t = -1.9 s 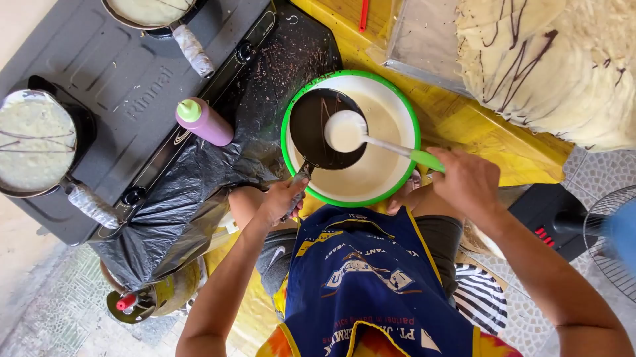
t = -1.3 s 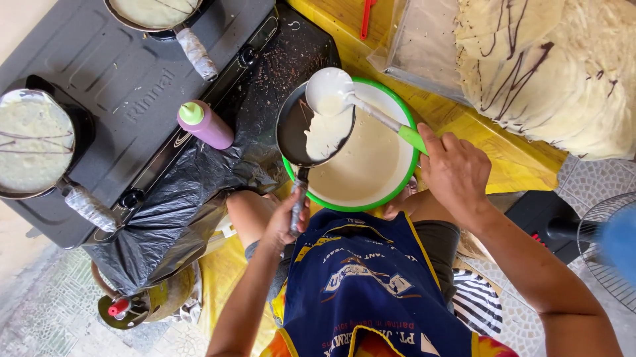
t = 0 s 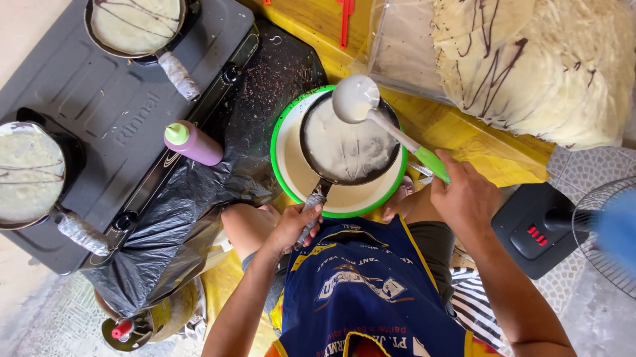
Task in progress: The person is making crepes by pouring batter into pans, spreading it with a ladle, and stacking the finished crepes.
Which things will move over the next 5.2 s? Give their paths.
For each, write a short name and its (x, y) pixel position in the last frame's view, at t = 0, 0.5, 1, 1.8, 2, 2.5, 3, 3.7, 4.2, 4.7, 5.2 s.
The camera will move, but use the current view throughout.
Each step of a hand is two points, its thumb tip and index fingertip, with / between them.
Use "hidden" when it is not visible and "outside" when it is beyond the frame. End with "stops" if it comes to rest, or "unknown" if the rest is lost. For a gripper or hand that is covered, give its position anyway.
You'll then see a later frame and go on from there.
black frying pan with wrapped handle: (350, 138) (331, 141) (336, 161) (305, 157) (304, 156) (131, 2) (137, 31) stops
black frying pan with wrapped handle: (135, 19) (135, 19) (135, 19) (135, 19) (130, 11) outside (504, 8) outside (120, 159) (174, 210) (336, 162)
ladle with green handle: (392, 130) (387, 180) (377, 198) (389, 204) stops
purple squeeze bottle with green cap: (194, 144) (194, 144) (194, 144) (194, 144) (194, 144) (194, 144) (194, 144) (194, 144) (210, 140) (228, 136) (385, 152)
crepe with chocolate lines: (135, 19) (135, 19) (135, 19) (135, 19) (132, 11) outside (495, 18) (479, 22) stops
crepe with chocolate lines: (350, 138) hidden hidden hidden (304, 158) (137, 6) (140, 27) stops
left hand: (322, 203)/(320, 219) (290, 207)/(269, 215) (299, 212)/(285, 223) (304, 215)/(293, 226) (311, 211)/(306, 226) (182, 57)/(200, 72) (184, 74)/(219, 92) (344, 157)/(338, 147) (233, 246)/(225, 242) (223, 278)/(229, 295) (329, 229)/(323, 240)
right hand: (440, 177)/(440, 153) (412, 203)/(414, 196) (385, 205)/(392, 205) (197, 78)/(214, 71) (154, 63)/(159, 77) (387, 79)/(363, 70) (482, 130)/(488, 126) (476, 84)/(488, 69) (253, 165)/(252, 187) (217, 146)/(214, 103) (372, 170)/(383, 139)

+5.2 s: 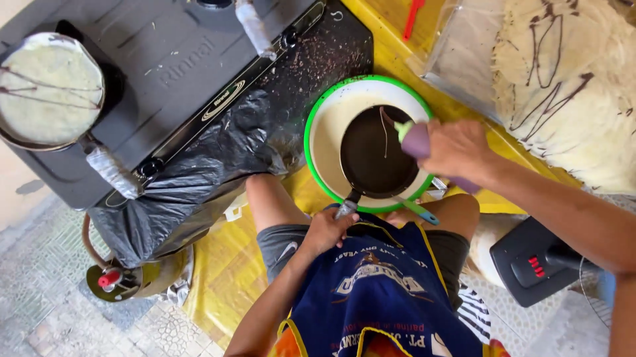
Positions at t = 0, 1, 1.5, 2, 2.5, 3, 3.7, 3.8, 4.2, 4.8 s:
black frying pan with wrapped handle: (381, 152) (53, 173) (295, 107) (350, 121) (375, 128) (359, 115) (395, 128) (393, 136) (406, 134) (377, 120)
ladle with green handle: (414, 208) (414, 208) (399, 195) (442, 161) (433, 152) (443, 111) (436, 135) (436, 135) (459, 130) (458, 148)
purple squeeze bottle with green cap: (433, 152) (236, 99) (244, 98) stops
left hand: (358, 217)/(347, 226) (205, 249)/(202, 251) (298, 205)/(285, 214) (324, 188)/(299, 191) (342, 176)/(330, 190) (328, 170)/(327, 190) (363, 164)/(356, 184) (362, 170)/(353, 189) (364, 197)/(354, 206) (342, 185)/(318, 188)
right hand: (420, 167)/(435, 139) (228, 121)/(240, 82) (409, 198)/(414, 198) (471, 185)/(476, 182) (481, 193)/(476, 168) (487, 163)/(485, 140) (475, 186)/(475, 159) (471, 184)/(472, 159) (487, 190)/(495, 165) (484, 198)/(493, 181)

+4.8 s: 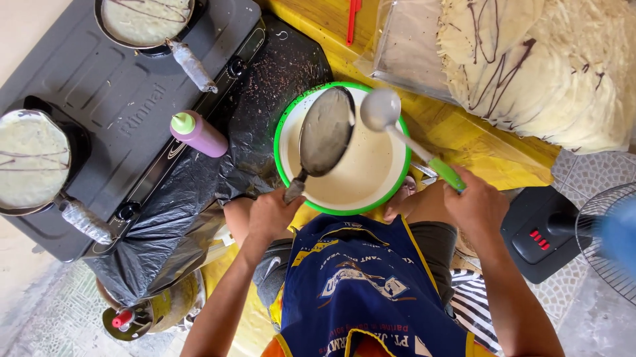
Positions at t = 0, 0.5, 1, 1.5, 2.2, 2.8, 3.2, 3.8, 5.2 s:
black frying pan with wrapped handle: (327, 131) (344, 149) (338, 153) (338, 152) (233, 106) (35, 159) stops
black frying pan with wrapped handle: (27, 162) (27, 162) (27, 162) (27, 162) outside (200, 64) (438, 59) (508, 21) (224, 188)
ladle with green handle: (409, 143) (381, 193) (382, 198) (388, 207) stops
purple squeeze bottle with green cap: (200, 135) (200, 135) (200, 135) (200, 135) (200, 135) (200, 135) (200, 135) (200, 135) (279, 155)
crepe with chocolate lines: (29, 162) (29, 162) (29, 162) (29, 162) outside (202, 64) (438, 60) hidden (486, 41)
left hand: (305, 199)/(285, 205) (300, 204)/(283, 214) (305, 209)/(282, 205) (313, 212)/(297, 217) (213, 210)/(222, 216) (80, 207)/(98, 214) (68, 243)/(127, 218) (200, 221)/(232, 222) (254, 258)/(253, 268)
right hand: (446, 186)/(452, 168) (393, 206)/(401, 210) (382, 208)/(389, 198) (356, 190)/(357, 181) outside/(14, 232) (312, 171)/(279, 163) (451, 162)/(435, 138) (551, 105)/(560, 68) (265, 177)/(267, 128)

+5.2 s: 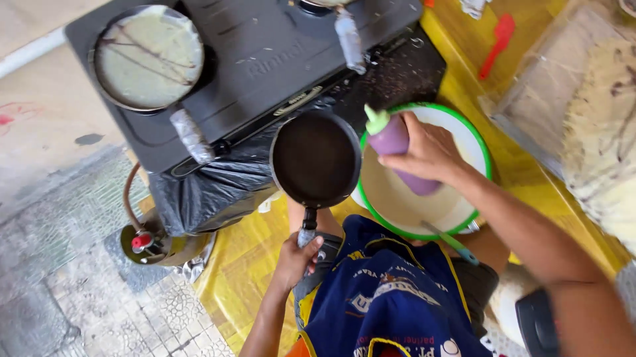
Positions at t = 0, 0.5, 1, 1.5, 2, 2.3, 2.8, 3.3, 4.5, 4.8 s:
black frying pan with wrapped handle: (315, 159) (446, 192) (427, 163) (217, 130) (377, 146) (409, 160) (420, 155) (419, 137) (467, 175) (478, 167)
ladle with green handle: (450, 242) (450, 242) (450, 242) (444, 234) (438, 226) (470, 205) (505, 203) (509, 168) (496, 176) (533, 181)
purple squeeze bottle with green cap: (400, 151) (500, 237) (516, 195) (314, 104) stops
left hand: (321, 236)/(314, 245) (406, 247)/(394, 252) (382, 234)/(376, 242) (274, 239)/(269, 244) (348, 230)/(333, 236) (369, 220)/(347, 220) (379, 199)/(356, 209) (382, 183)/(374, 200) (420, 208)/(403, 217) (413, 220)/(398, 228)
right hand: (378, 166)/(396, 120) (471, 242)/(480, 212) (487, 189)/(511, 162) (299, 123)/(324, 87) (446, 235)/(453, 234) (484, 226)/(484, 226) (545, 247)/(539, 226) (539, 221)/(538, 198) (513, 226)/(520, 205) (546, 244)/(558, 223)

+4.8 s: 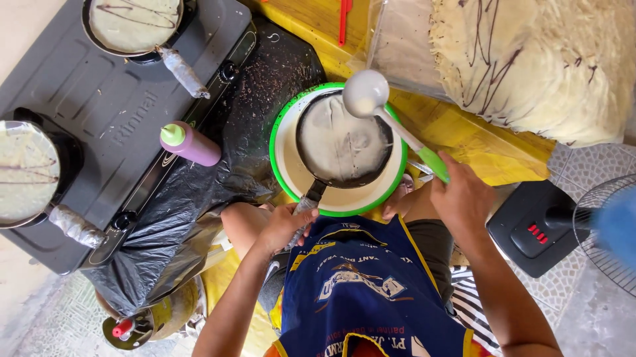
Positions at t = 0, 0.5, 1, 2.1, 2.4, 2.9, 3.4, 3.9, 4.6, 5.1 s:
black frying pan with wrapped handle: (133, 18) (133, 18) (133, 18) (133, 18) outside (361, 34) (531, 11) outside (57, 222) (199, 177)
black frying pan with wrapped handle: (344, 139) (326, 127) (337, 141) (307, 154) (279, 89) (139, 6) (140, 22) stops
ladle with green handle: (397, 129) (404, 139) (379, 183) (391, 202) stops
purple squeeze bottle with green cap: (191, 144) (191, 144) (191, 144) (191, 144) (191, 144) (191, 144) (191, 144) (191, 144) (192, 148) (268, 143)
crepe with chocolate lines: (133, 19) (133, 19) (133, 19) (133, 19) outside (363, 40) hidden hidden (481, 20) (481, 20)
left hand: (318, 210)/(312, 221) (310, 205)/(304, 212) (282, 209)/(267, 211) (308, 213)/(299, 222) (284, 163)/(287, 180) (172, 63)/(197, 71) (257, 132)/(307, 136) (302, 173)/(330, 180) (198, 273)/(192, 269) (237, 252)/(241, 272)
right hand: (437, 178)/(441, 154) (441, 186)/(451, 166) (401, 202)/(400, 190) (187, 64)/(202, 67) (154, 24)/(158, 40) (414, 119)/(421, 137) (522, 126)/(553, 89) (519, 98)/(554, 60) (202, 171)/(217, 124) (237, 152)/(260, 112)

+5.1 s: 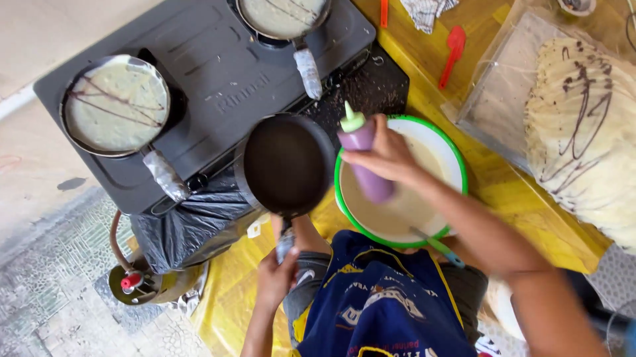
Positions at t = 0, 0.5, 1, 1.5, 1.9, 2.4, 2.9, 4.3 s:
black frying pan with wrapped handle: (285, 165) (442, 197) (406, 172) (151, 184) (342, 167) (384, 166) (400, 163) (431, 187)
ladle with green handle: (437, 246) (437, 246) (437, 246) (437, 246) (418, 229) (466, 201) (457, 192) (462, 183)
purple squeeze bottle with green cap: (366, 157) (502, 246) (498, 197) (279, 129) stops
left hand: (295, 247)/(292, 267) (400, 253)/(388, 263) (366, 244)/(360, 254) (236, 277)/(238, 268) (325, 250)/(309, 267) (349, 222)/(324, 227) (366, 206)/(356, 222) (392, 225)/(377, 238)
right hand: (342, 156)/(368, 126) (467, 259)/(481, 229) (466, 188)/(492, 169) (265, 147)/(284, 112) (407, 253)/(414, 230) (499, 226)/(500, 225) (501, 234)/(500, 212) (491, 231)/(497, 213)

